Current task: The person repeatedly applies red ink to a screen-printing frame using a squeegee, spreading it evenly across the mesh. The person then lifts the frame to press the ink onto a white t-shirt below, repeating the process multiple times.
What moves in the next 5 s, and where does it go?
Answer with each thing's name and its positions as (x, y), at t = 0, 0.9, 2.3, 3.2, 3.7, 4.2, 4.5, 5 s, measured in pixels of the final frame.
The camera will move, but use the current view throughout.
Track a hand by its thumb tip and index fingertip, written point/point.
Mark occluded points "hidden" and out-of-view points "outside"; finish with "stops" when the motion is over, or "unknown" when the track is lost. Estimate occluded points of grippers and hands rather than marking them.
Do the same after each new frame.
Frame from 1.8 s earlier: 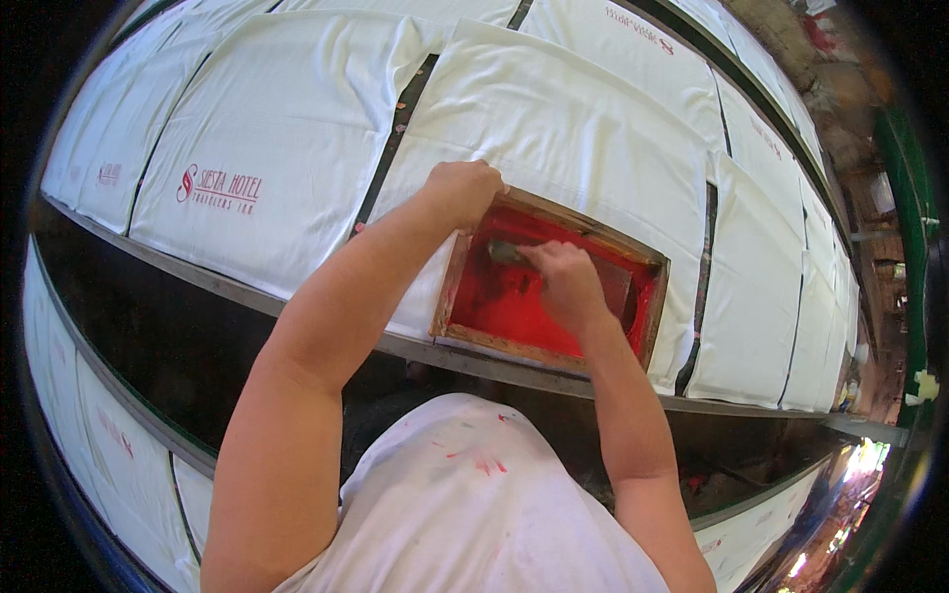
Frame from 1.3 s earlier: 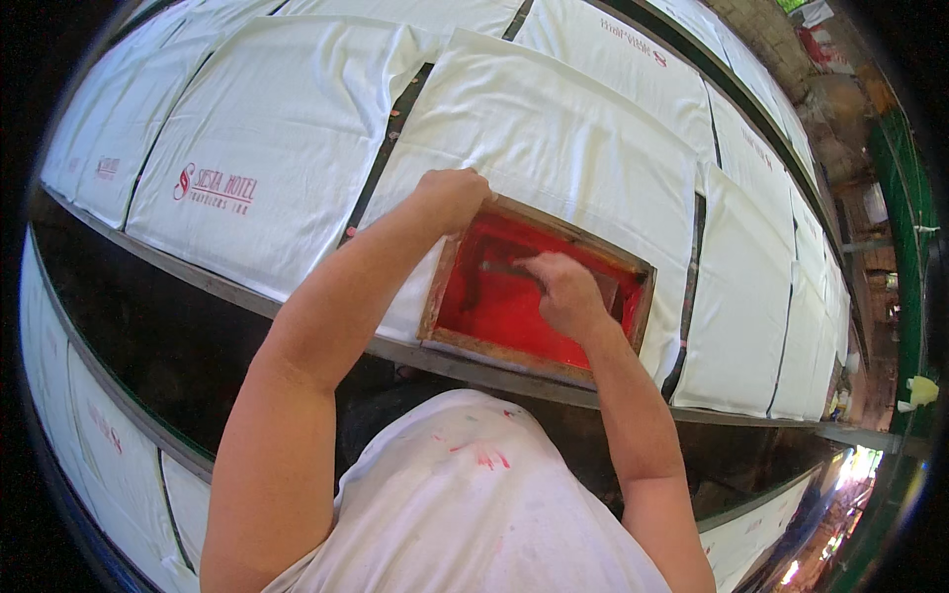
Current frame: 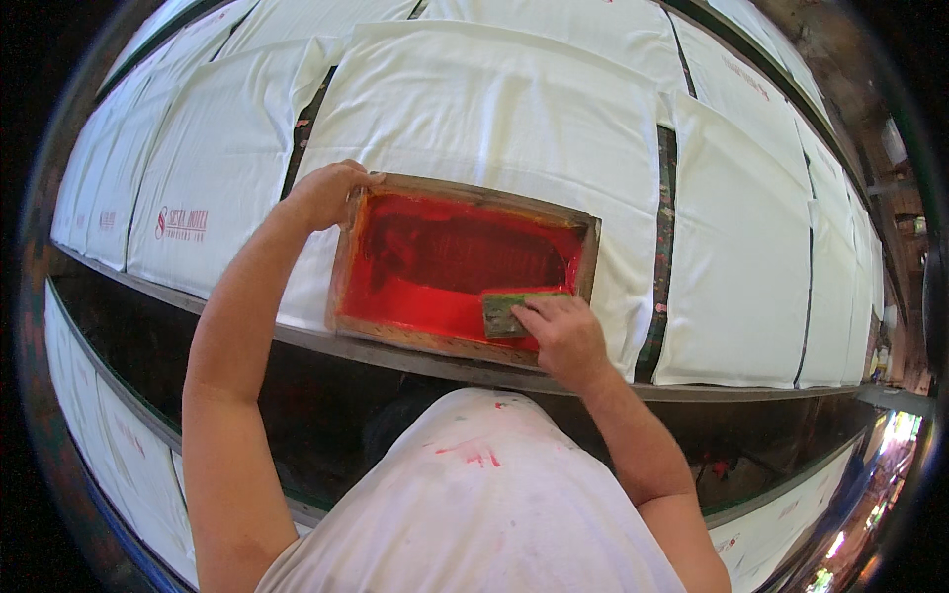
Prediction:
wooden screen-printing frame with red ink: (464, 270) (461, 262) (463, 271) (468, 263) (466, 266) (522, 273) (597, 310) (640, 314)
green-stained wooden squeegee: (519, 313) (427, 297) (530, 287) (517, 329) (522, 331) (564, 342) (608, 363) (637, 362)
left hand: (344, 219)/(382, 177) (377, 206)/(395, 187) (341, 216)/(380, 177) (359, 247)/(358, 216) (355, 259)/(361, 241) (379, 264)/(381, 255) (437, 313)/(438, 299) (486, 330)/(491, 311)
right hand: (542, 328)/(520, 309) (436, 316)/(409, 286) (555, 302)/(528, 292) (510, 362)/(509, 330) (563, 341)/(581, 315) (613, 370)/(631, 340) (665, 393)/(683, 359) (701, 383)/(716, 354)

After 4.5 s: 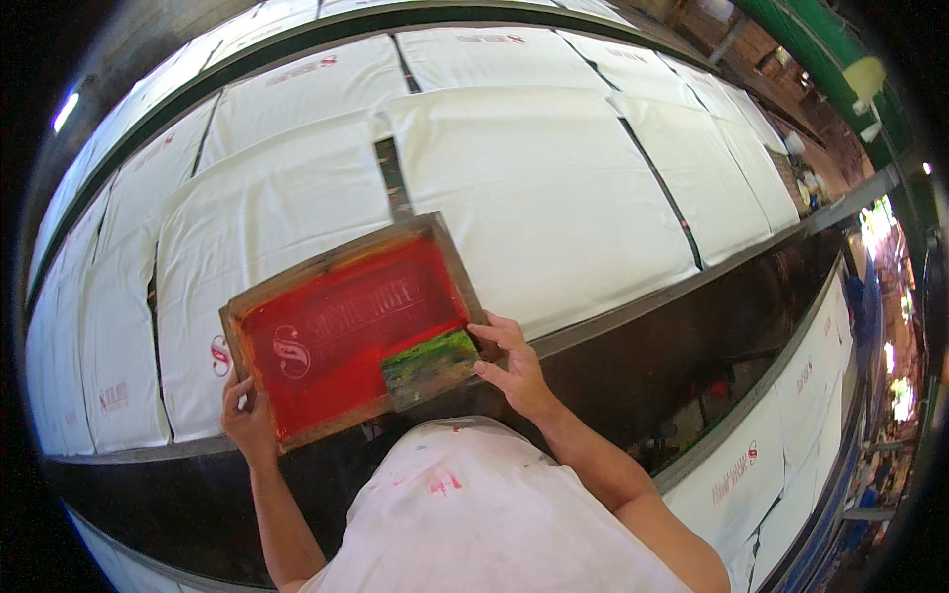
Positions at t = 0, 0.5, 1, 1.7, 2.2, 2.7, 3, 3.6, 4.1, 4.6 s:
wooden screen-printing frame with red ink: (356, 329) (404, 311) (520, 261) (578, 255) (576, 259) (580, 258) (573, 259) (585, 251) stops
green-stained wooden squeegee: (432, 369) (466, 354) (578, 301) (622, 292) (621, 296) (613, 293) (615, 288) (569, 278) (531, 236) (559, 298)
left hand: (259, 389)/(251, 378) (293, 387)/(284, 370) (420, 310)/(415, 295) (497, 296)/(491, 285) (496, 300)/(489, 289) (493, 300)/(485, 284) (500, 293)/(485, 260) (514, 291)/(510, 265) stops
right hand: (472, 368)/(471, 326) (522, 337)/(520, 300) (617, 290)/(616, 262) (663, 280)/(655, 262) (659, 282)/(653, 264) (654, 281)/(654, 257) (650, 292)/(640, 275) (611, 264)/(590, 258) (566, 230)/(544, 223) (593, 292)/(570, 282)

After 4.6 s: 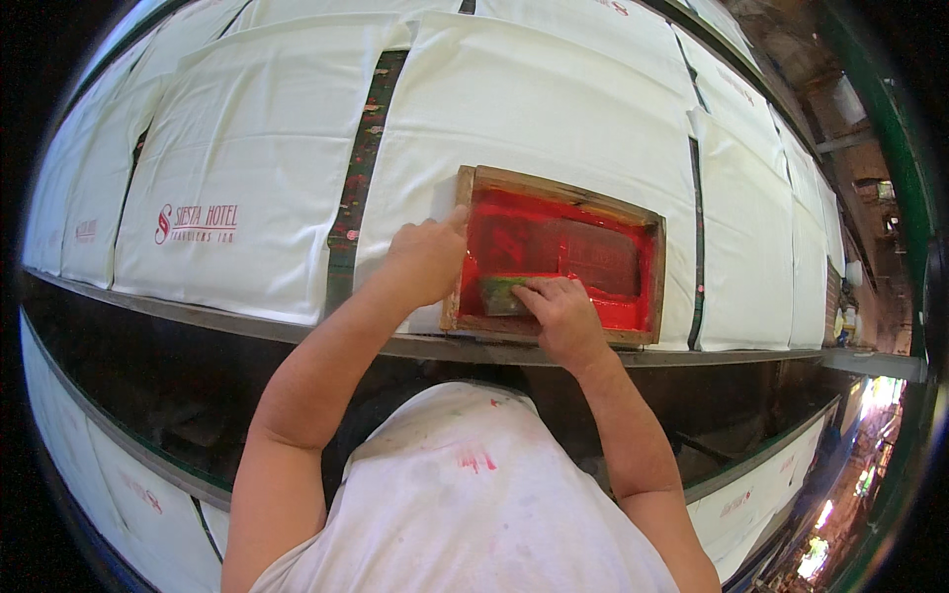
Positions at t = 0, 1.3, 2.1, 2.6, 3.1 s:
green-stained wooden squeegee: (513, 295) (599, 248) (629, 256) (588, 233) (504, 255)
right hand: (544, 312)/(521, 288) (626, 261)/(607, 242) (635, 278)/(635, 258) (585, 256)/(591, 253) (532, 280)/(519, 255)

